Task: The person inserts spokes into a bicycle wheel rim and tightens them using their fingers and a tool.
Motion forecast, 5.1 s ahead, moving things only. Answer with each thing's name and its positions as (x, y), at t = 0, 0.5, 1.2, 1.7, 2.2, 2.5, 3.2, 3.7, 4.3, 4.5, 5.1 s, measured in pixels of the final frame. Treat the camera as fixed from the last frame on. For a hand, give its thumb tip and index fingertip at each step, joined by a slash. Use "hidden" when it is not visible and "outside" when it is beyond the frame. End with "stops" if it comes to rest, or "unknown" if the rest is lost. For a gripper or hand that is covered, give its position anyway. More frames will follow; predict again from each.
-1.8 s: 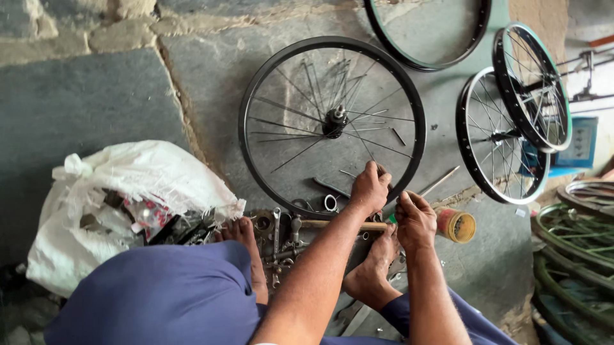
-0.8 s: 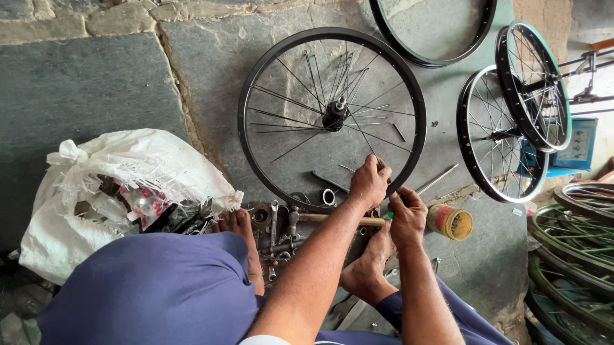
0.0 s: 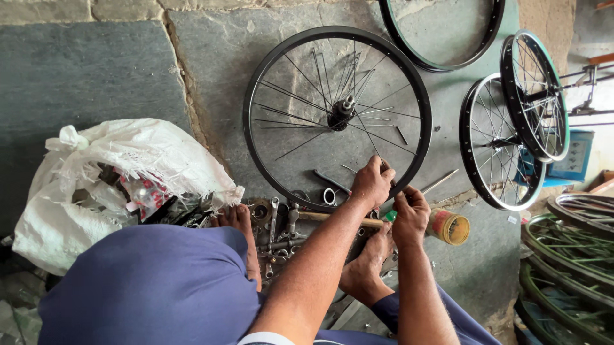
partly laced black bicycle wheel: (337, 120) (336, 118) (339, 123) (339, 123) (340, 125) (340, 123) (340, 131) stops
left hand: (392, 171)/(385, 169) (392, 170)/(384, 168) (399, 180)/(391, 167) (400, 180)/(386, 170) (401, 181)/(387, 172) (403, 177)/(387, 168) (395, 184)/(389, 181) (398, 182)/(393, 178) (396, 180)/(389, 180) (395, 186)/(390, 180) (398, 177)/(390, 174)
right hand: (399, 191)/(398, 187) (395, 190)/(395, 187) (400, 192)/(402, 187) (400, 193)/(403, 187) (400, 193)/(403, 186) (399, 192)/(402, 186) (406, 193)/(402, 191) (408, 193)/(404, 191) (407, 191)/(404, 188) (408, 192)/(404, 189) (374, 198)/(370, 194)

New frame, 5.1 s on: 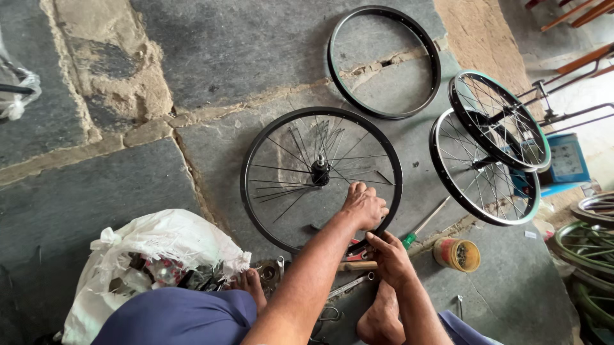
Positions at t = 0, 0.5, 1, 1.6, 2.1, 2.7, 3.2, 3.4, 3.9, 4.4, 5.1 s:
partly laced black bicycle wheel: (321, 183) (321, 184) (319, 182) (319, 183) (317, 185) (320, 184) (327, 187) (334, 186) (341, 184) (330, 183) (331, 172)
left hand: (387, 209)/(381, 208) (330, 178)/(321, 182) (307, 167)/(306, 158) (311, 171)/(310, 163) (284, 167)/(278, 166) (283, 166)/(274, 161) (276, 165)/(271, 160) (290, 174)/(286, 171) (320, 194)/(314, 196) (362, 208)/(359, 208) (360, 222)/(360, 227)
right hand: (370, 235)/(368, 232) (371, 227)/(372, 231) (371, 228)/(372, 231) (368, 230)/(368, 232) (367, 231)/(366, 239) (351, 163)/(349, 152) (366, 170)/(365, 175) (359, 194)/(366, 201) (357, 212)/(350, 219) (369, 228)/(371, 230) (396, 195)/(397, 204)

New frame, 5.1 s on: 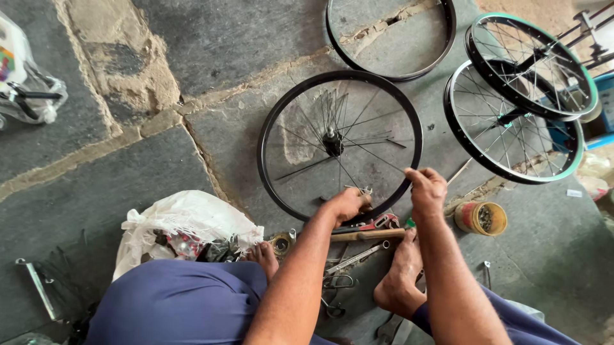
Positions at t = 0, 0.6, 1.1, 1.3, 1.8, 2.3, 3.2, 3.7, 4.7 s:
left hand: (371, 198)/(372, 204) (396, 182)/(402, 189) (400, 179)/(403, 185) (401, 177)/(404, 183) (404, 174)/(405, 180) (404, 175)/(404, 181) (410, 179)/(402, 188) (412, 186)/(415, 191) (413, 182)/(416, 185)
right hand: (408, 169)/(409, 178) (437, 196)/(432, 189) (430, 187)/(429, 188) (424, 190)/(424, 188) (419, 186)/(421, 180) (417, 190)/(418, 184) (414, 195)/(415, 188) (414, 198)/(415, 192) (429, 205)/(428, 194)

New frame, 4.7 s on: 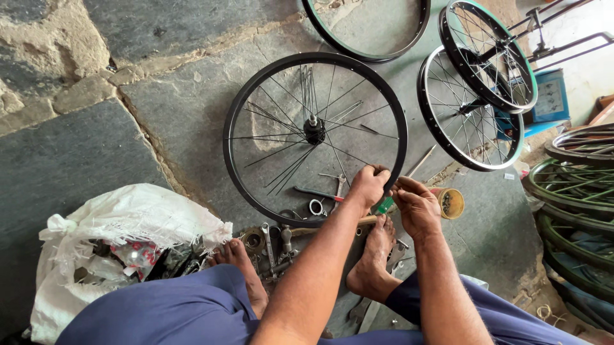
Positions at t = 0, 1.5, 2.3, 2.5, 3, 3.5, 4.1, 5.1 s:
partly laced black bicycle wheel: (316, 140) (314, 133) (317, 131) (318, 132) (317, 133) (317, 134) (314, 137) (314, 154)
left hand: (390, 169)/(392, 171) (357, 159)/(343, 143) (376, 165)/(372, 158) (378, 165)/(374, 161) (378, 166)/(373, 164) (378, 166)/(373, 164) (374, 168)/(369, 169) (384, 176)/(382, 173)
right hand: (403, 190)/(401, 180) (399, 163)/(393, 161) (404, 179)/(402, 174) (396, 181)/(397, 175) (390, 184)/(391, 180) (389, 186)/(391, 180) (386, 184)/(391, 178) (389, 182)/(390, 175)

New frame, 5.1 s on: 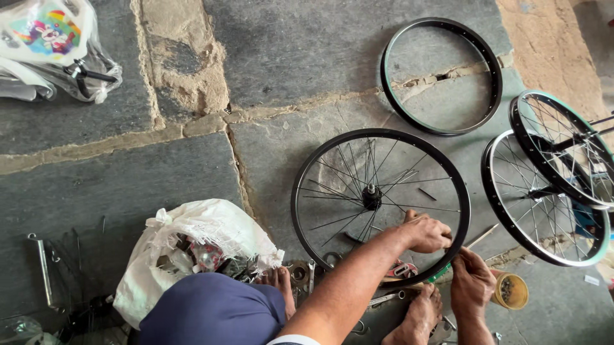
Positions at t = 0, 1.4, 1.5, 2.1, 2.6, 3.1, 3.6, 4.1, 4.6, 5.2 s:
left hand: (450, 247)/(448, 243) (452, 249)/(450, 247) (454, 247)/(450, 248) (452, 247)/(449, 247) (454, 246)/(449, 246) (454, 246)/(447, 248) (446, 237)/(445, 240) (444, 242)/(441, 244) (443, 234)/(445, 233) (375, 175)/(369, 177)
right hand: (455, 255)/(457, 247) (460, 259)/(462, 251) (459, 258)/(461, 250) (458, 258)/(459, 250) (458, 257)/(459, 249) (458, 257)/(459, 249) (456, 258)/(456, 251) (456, 260)/(454, 252) (453, 261)/(454, 256) (441, 253)/(425, 262)

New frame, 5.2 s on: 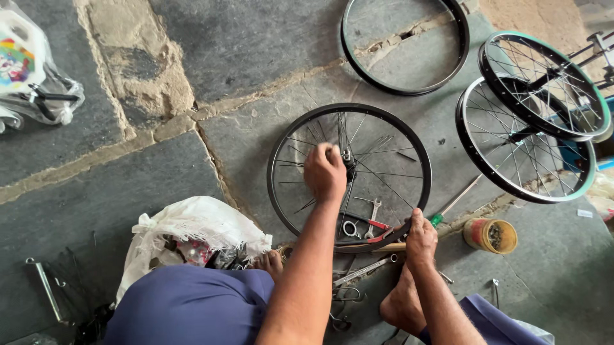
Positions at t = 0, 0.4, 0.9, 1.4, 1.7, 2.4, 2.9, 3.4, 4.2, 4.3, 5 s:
partly laced black bicycle wheel: (349, 177) (348, 179) (337, 177) (334, 177) (337, 177) (340, 179) (340, 180) (341, 176) (352, 179) (352, 177) (340, 176)
left hand: (336, 145)/(331, 148) (356, 200)/(344, 195) (340, 201)/(330, 194) (391, 193)/(379, 184) (377, 204)/(371, 199) (345, 174)/(347, 183) (335, 165)/(334, 163) (314, 168)/(317, 168) (367, 197)/(369, 205) (373, 195)/(379, 201) (395, 206)/(395, 213)
right hand: (417, 209)/(406, 221) (416, 212)/(405, 229) (399, 219)/(396, 239) (382, 221)/(389, 231) (394, 217)/(390, 229) (390, 221)/(387, 231) (387, 229)/(387, 243) (394, 220)/(390, 231) (389, 222)/(401, 226) (389, 222)/(401, 223) (417, 238)/(410, 232)

